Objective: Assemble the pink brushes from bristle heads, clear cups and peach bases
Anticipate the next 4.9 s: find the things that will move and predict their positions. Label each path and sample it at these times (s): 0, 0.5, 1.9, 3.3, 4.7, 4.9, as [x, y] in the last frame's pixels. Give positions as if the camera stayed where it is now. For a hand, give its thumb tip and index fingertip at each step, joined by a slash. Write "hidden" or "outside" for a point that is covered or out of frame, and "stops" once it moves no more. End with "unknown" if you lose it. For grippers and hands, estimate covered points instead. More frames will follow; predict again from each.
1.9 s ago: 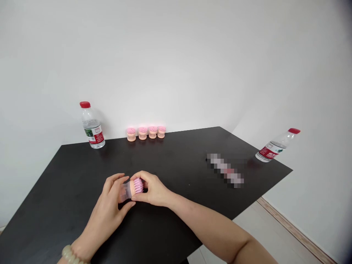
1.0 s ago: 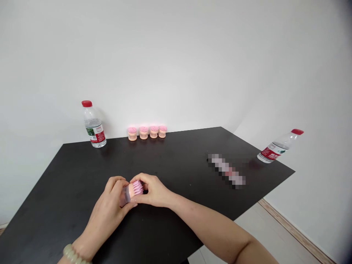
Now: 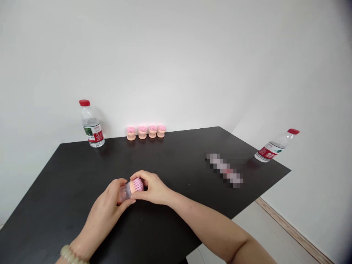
pink bristle head: [137, 186] [137, 185] [164, 154] stops
clear plastic cup: [126, 191] [126, 193] [119, 188] [123, 188] [123, 185] [133, 177]
peach brush base: [120, 195] [119, 197] [116, 192] [134, 186] [155, 159] [155, 159]
left hand: [131, 195]/[127, 186] [135, 195]/[129, 187] [127, 192]/[121, 180] [128, 185]/[127, 187] [128, 188]/[124, 179] [135, 182]/[137, 171]
right hand: [129, 199]/[129, 182] [132, 201]/[130, 181] [163, 160]/[163, 145] [127, 203]/[127, 174] [160, 155]/[156, 150] [163, 152]/[158, 147]

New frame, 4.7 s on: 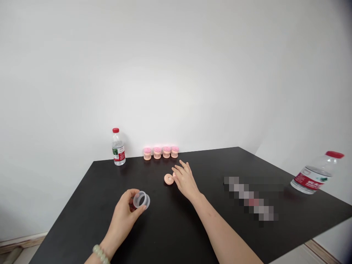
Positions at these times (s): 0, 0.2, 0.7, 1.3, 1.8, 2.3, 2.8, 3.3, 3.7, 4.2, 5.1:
clear plastic cup: [141, 200] [150, 194] [160, 178] stops
pink bristle head: [174, 150] [174, 150] [174, 150] [174, 150] [174, 150] [178, 146] [147, 189] [151, 194] [152, 200] [151, 198] [154, 200]
clear plastic cup: [174, 153] [174, 153] [174, 153] [174, 153] [174, 153] [176, 150] [140, 199] [146, 204] stops
peach brush base: [174, 155] [174, 155] [174, 155] [174, 155] [174, 155] [174, 153] [136, 207] [140, 211] stops
left hand: [145, 204]/[142, 195] [151, 200]/[153, 189] [165, 175]/[162, 170] [150, 199]/[147, 184] [145, 207]/[149, 195] [143, 209]/[149, 197] [145, 206]/[138, 194] [145, 209]/[146, 201] [148, 212]/[144, 205] [145, 209]/[144, 202] [147, 209]/[144, 202]
right hand: [174, 175]/[171, 169] [177, 172]/[173, 166] [181, 170]/[175, 164] [183, 163]/[184, 155] [172, 150]/[175, 147] [175, 145]/[178, 142] [143, 195]/[146, 185] [151, 197]/[149, 192] [149, 215]/[148, 195] [148, 216]/[148, 189] [145, 214]/[147, 195]

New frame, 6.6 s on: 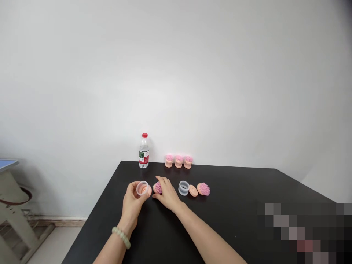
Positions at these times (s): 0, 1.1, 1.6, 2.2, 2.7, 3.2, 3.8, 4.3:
clear plastic cup: [143, 188] [150, 191] [150, 194] [133, 185] [134, 188] [137, 185] [137, 187] [139, 188]
peach brush base: [147, 191] [156, 192] [156, 194] [148, 190] [147, 191] [150, 190] stops
left hand: [152, 192]/[141, 183] [152, 189]/[154, 187] [153, 188]/[153, 191] [137, 187]/[132, 177] [135, 191]/[133, 182] [142, 186]/[137, 180] [138, 189]/[136, 180] [138, 191]/[138, 179]
right hand: [156, 196]/[155, 178] [153, 200]/[154, 180] [155, 202]/[153, 190] [149, 196]/[150, 191] [149, 195]/[147, 192] [161, 197]/[156, 194] [168, 190]/[166, 184] [167, 192]/[162, 188]

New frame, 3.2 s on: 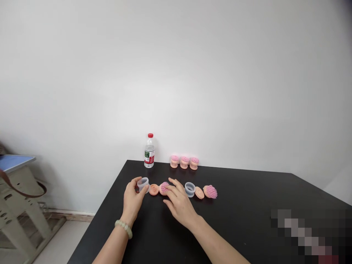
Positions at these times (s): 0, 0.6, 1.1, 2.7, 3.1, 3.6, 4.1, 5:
pink bristle head: [194, 161] [194, 161] [194, 161] [199, 155] [185, 207] [186, 214] [184, 214] [184, 216]
clear plastic cup: [194, 166] [194, 166] [194, 166] [196, 159] [178, 218] [177, 220] stops
peach brush base: [194, 168] [194, 168] [194, 168] [194, 161] [175, 225] [172, 224] [169, 222] hidden
left hand: [147, 185]/[143, 179] [144, 188]/[142, 179] [144, 190]/[143, 178] [192, 230]/[197, 230] [181, 230]/[179, 214] [180, 222]/[178, 222] [177, 222]/[174, 220] [175, 223]/[176, 220]
right hand: [166, 197]/[161, 193] [173, 190]/[171, 184] [172, 192]/[168, 188] [195, 157]/[200, 150] [179, 212]/[179, 203] [180, 222]/[182, 215] [180, 224]/[180, 206] [180, 232]/[179, 203]

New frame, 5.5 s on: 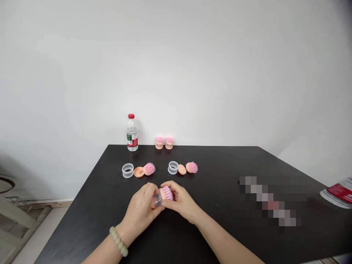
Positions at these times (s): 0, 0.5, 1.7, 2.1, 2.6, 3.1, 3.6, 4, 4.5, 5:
pink bristle head: [166, 194] [165, 196] [206, 190] [202, 193] stops
clear plastic cup: [157, 199] [155, 200] [160, 212] [159, 200] [154, 191] [158, 195] [157, 191] [154, 190] [160, 196] [174, 191]
peach brush base: hidden [150, 201] [156, 214] [159, 208] [162, 194] [166, 201] [165, 197] [179, 187] [187, 191] [189, 192]
left hand: [159, 202]/[157, 199] [163, 211]/[154, 198] [159, 231]/[165, 205] [162, 213]/[162, 192] [162, 199]/[156, 187] [165, 193]/[156, 196] [159, 186]/[152, 192] [159, 191]/[153, 185] [159, 200]/[164, 187] [172, 197]/[179, 184]
right hand: [160, 205]/[160, 188] [162, 211]/[160, 186] [208, 197]/[202, 184] [200, 194]/[199, 177] [156, 204]/[154, 186] [160, 207]/[162, 190] [162, 207]/[165, 192] [183, 195]/[176, 182] [194, 199]/[195, 202] [206, 177]/[205, 180]

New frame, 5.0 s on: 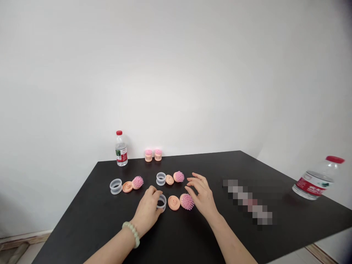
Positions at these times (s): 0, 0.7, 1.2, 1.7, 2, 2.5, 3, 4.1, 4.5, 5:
pink brush with clear cup and peach base: [158, 155] [158, 155] [158, 155] [158, 156] [151, 162] [147, 204] [147, 207] [145, 229] [142, 228] [133, 247]
left hand: [159, 208]/[165, 195] [148, 208]/[148, 190] [148, 212]/[150, 197] [143, 212]/[148, 199] [140, 206]/[136, 189] [145, 210]/[141, 202] [147, 215]/[142, 208] [141, 222]/[150, 226] [139, 230]/[149, 220] [133, 235]/[141, 250]
right hand: [188, 185]/[187, 187] [187, 181]/[186, 177] [156, 157]/[158, 152] [155, 153]/[157, 150] [149, 163]/[152, 157] [145, 207]/[145, 197] [147, 220]/[145, 192] [145, 246]/[140, 216] [142, 261]/[137, 206] [141, 247]/[135, 245]

